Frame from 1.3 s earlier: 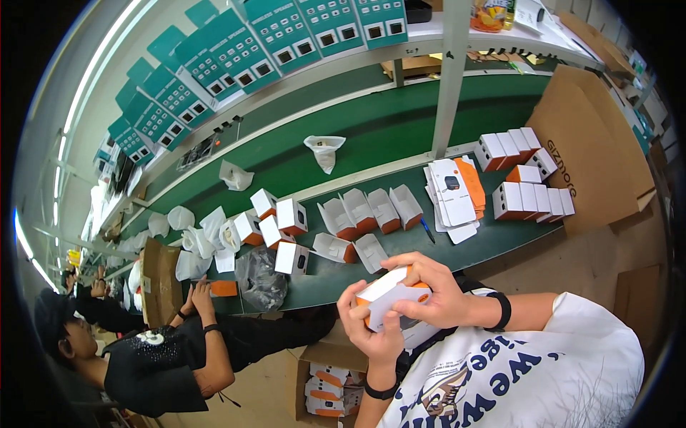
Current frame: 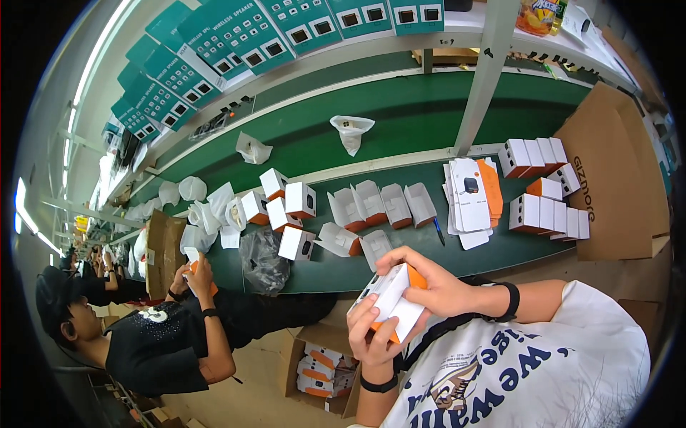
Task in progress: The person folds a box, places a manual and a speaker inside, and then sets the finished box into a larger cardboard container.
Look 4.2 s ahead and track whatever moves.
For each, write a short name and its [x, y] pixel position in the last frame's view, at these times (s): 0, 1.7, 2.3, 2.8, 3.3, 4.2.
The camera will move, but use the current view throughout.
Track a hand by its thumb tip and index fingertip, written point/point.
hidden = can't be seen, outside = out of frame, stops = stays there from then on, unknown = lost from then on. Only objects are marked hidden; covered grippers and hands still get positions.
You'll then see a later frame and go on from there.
white and orange speaker box: [390, 303] [379, 247] stops
white and orange speaker box: [475, 193] [474, 199] [387, 282] [366, 315] [380, 318] [399, 301]
left hand: [423, 312]/[393, 319] [347, 291]/[351, 303] [383, 299]/[373, 277] [398, 327]/[332, 289] [406, 321]/[361, 316] [416, 304]/[370, 304]
right hand: [408, 294]/[381, 264] [502, 215]/[499, 198] [400, 281]/[405, 230] [393, 329]/[391, 283] [402, 326]/[400, 302] [413, 315]/[413, 278]

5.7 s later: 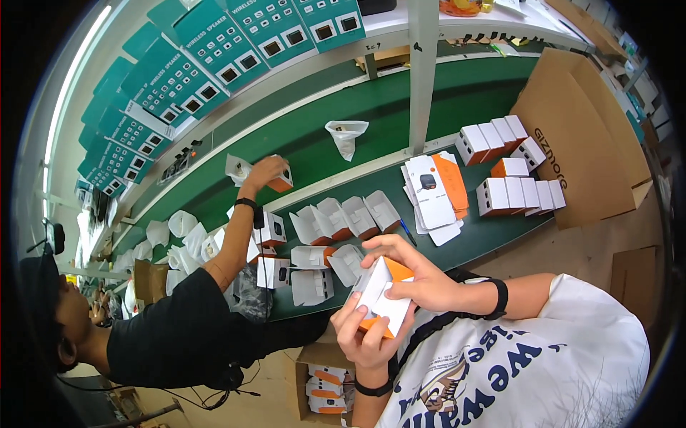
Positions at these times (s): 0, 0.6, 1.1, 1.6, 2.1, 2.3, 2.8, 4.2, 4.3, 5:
white and orange speaker box: [383, 296] [365, 282] [374, 299] [365, 326] [369, 333] [371, 336] [397, 349] [330, 414] [323, 420] [301, 406]
speaker in white wrapping bag: [346, 138] [346, 138] [346, 138] [356, 134] [348, 143] [336, 144] [331, 332] [317, 417] [310, 424] [288, 412]
left hand: [408, 308]/[384, 320] [320, 302]/[323, 299] [388, 314]/[354, 306] [382, 335]/[332, 331] unknown
right hand: [392, 294]/[365, 247] [402, 288]/[382, 257] [380, 250]/[374, 254] [364, 146]/[362, 115] [348, 147]/[351, 127] [341, 147]/[341, 135] [358, 326]/[324, 310] [229, 290]/[228, 286] [223, 281]/[223, 277] [220, 277]/[221, 273]

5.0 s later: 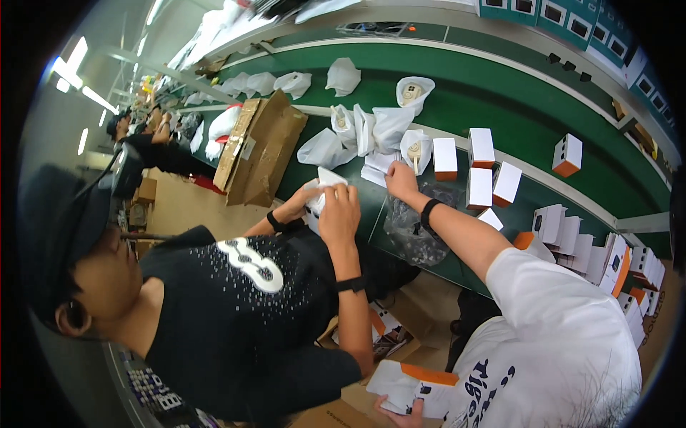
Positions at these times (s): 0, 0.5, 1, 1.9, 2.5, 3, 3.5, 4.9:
white and orange speaker box: [415, 389] [440, 398] [462, 422] [445, 404] [421, 399] [419, 395] [416, 397] [507, 426]
speaker in white wrapping bag: [401, 394] [429, 413] outside [433, 421] [414, 408] [414, 403] [409, 408] hidden
white paper manual: [381, 166] [425, 406] outside [440, 410] hidden hidden hidden hidden
small bagged cable: hidden hidden hidden hidden hidden [399, 218] [409, 215] [506, 418]
left hand: [413, 395]/[379, 389] [450, 409]/[416, 393] outside/[444, 413] [454, 413]/[420, 399] [437, 411]/[394, 404] [433, 406]/[390, 397] [434, 407]/[389, 400] outside/[495, 426]
right hand: [382, 180]/[385, 178] [447, 386]/[437, 378] outside [449, 415]/[437, 406] [406, 223]/[402, 222] [406, 222]/[402, 219] [411, 221]/[409, 216] [521, 417]/[517, 402]

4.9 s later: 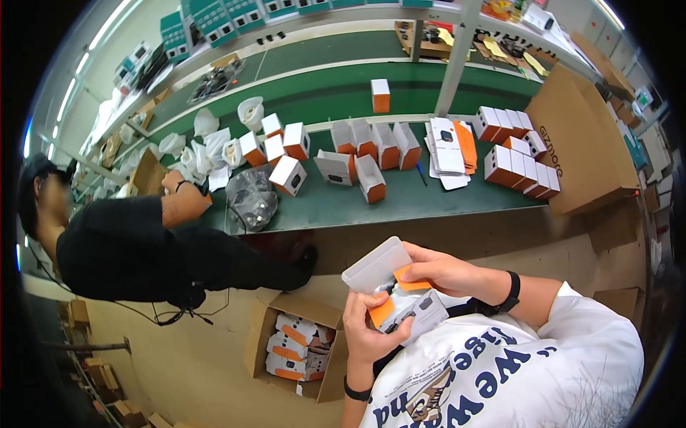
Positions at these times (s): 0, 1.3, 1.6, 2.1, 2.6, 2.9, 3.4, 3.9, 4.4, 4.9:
white and orange speaker box: [402, 299] [547, 70] [545, 60] [527, 40] [549, 50] [540, 84] [541, 95] [523, 115] [525, 105] [549, 108]
white and orange speaker box: [517, 146] [517, 146] [517, 146] [517, 146] [517, 146] [517, 146] [517, 146] [511, 150] [523, 143] [531, 135]
left hand: [409, 318]/[382, 304] [478, 193]/[470, 187] [474, 182]/[469, 179] [461, 175]/[456, 171] [450, 182]/[442, 163] [438, 183]/[435, 172] [484, 165]/[471, 153] [493, 161]/[477, 145] [497, 160]/[486, 137] [507, 160]/[493, 145]
right hand: [401, 272]/[383, 262] [499, 194]/[491, 185] [491, 182]/[483, 173] [478, 176]/[469, 166] [477, 174]/[482, 164] [508, 130]/[521, 129] [495, 147]/[502, 138] [510, 159]/[509, 151] [522, 150]/[534, 147] [522, 147]/[533, 144]

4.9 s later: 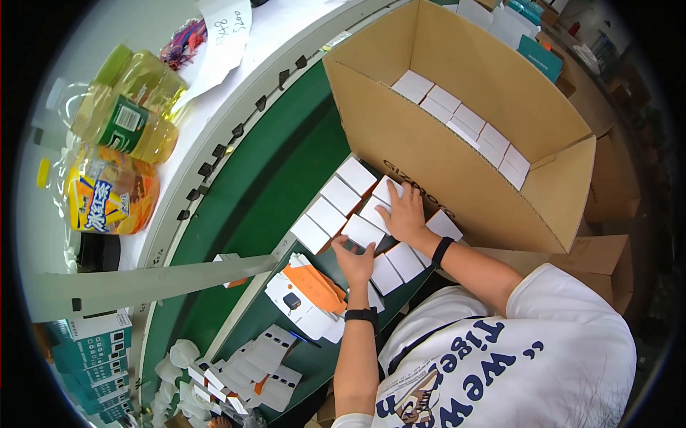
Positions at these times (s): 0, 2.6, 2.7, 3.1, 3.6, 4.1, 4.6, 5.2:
white and orange speaker box: [362, 233] [352, 249] stops
white and orange speaker box: [376, 213] [368, 230] stops
white and orange speaker box: [389, 192] [383, 211] stops
white and orange speaker box: [229, 267] [229, 267] [229, 267] [256, 218] [317, 210] [373, 267] stops
left hand: [373, 244]/[344, 239] [330, 381]/[327, 381] [334, 381]/[332, 381] [361, 373]/[359, 373] [342, 361]/[338, 360] [343, 351]/[337, 348] [341, 372]/[337, 370] [347, 367]/[341, 365]
right hand: [379, 208]/[391, 182] [258, 246]/[257, 223] [254, 243]/[253, 220] [246, 226]/[248, 201] [330, 212]/[321, 169] [375, 277]/[367, 260] [310, 287]/[314, 255] [306, 291]/[311, 262]

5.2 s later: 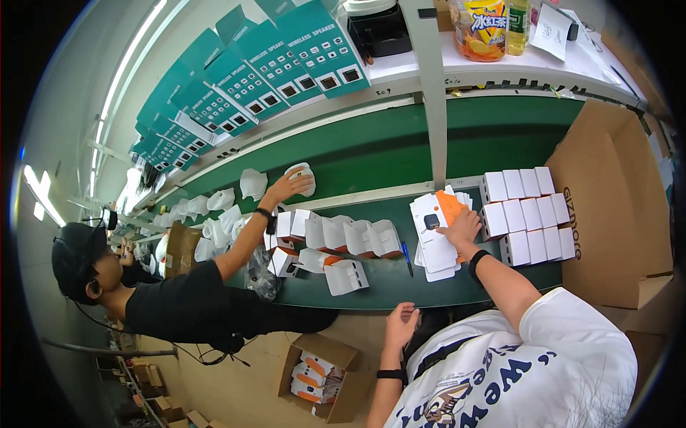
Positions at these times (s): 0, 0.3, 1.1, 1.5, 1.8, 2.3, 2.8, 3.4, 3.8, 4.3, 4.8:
white and orange speaker box: [439, 228] [431, 244] [416, 338] [389, 358] [339, 370] [291, 370] [288, 375] [274, 372] [281, 364] [288, 353] [292, 345]
left hand: [417, 310]/[412, 305] [417, 295]/[404, 283] [425, 337]/[379, 324] [402, 350]/[370, 340] [375, 356]/[353, 353] [334, 353]/[328, 355] [327, 354]/[321, 359] [331, 365]/[320, 360] [341, 357]/[323, 350] [364, 362]/[321, 336] [365, 368]/[332, 344]
right hand: [442, 228]/[465, 212] [447, 232]/[448, 213] [425, 344]/[428, 320] [408, 350]/[407, 312] [378, 363]/[387, 348] [345, 372]/[343, 343] [340, 354]/[334, 336] [343, 377]/[338, 354] [343, 366]/[334, 347] [345, 357]/[329, 329] [347, 357]/[357, 344]

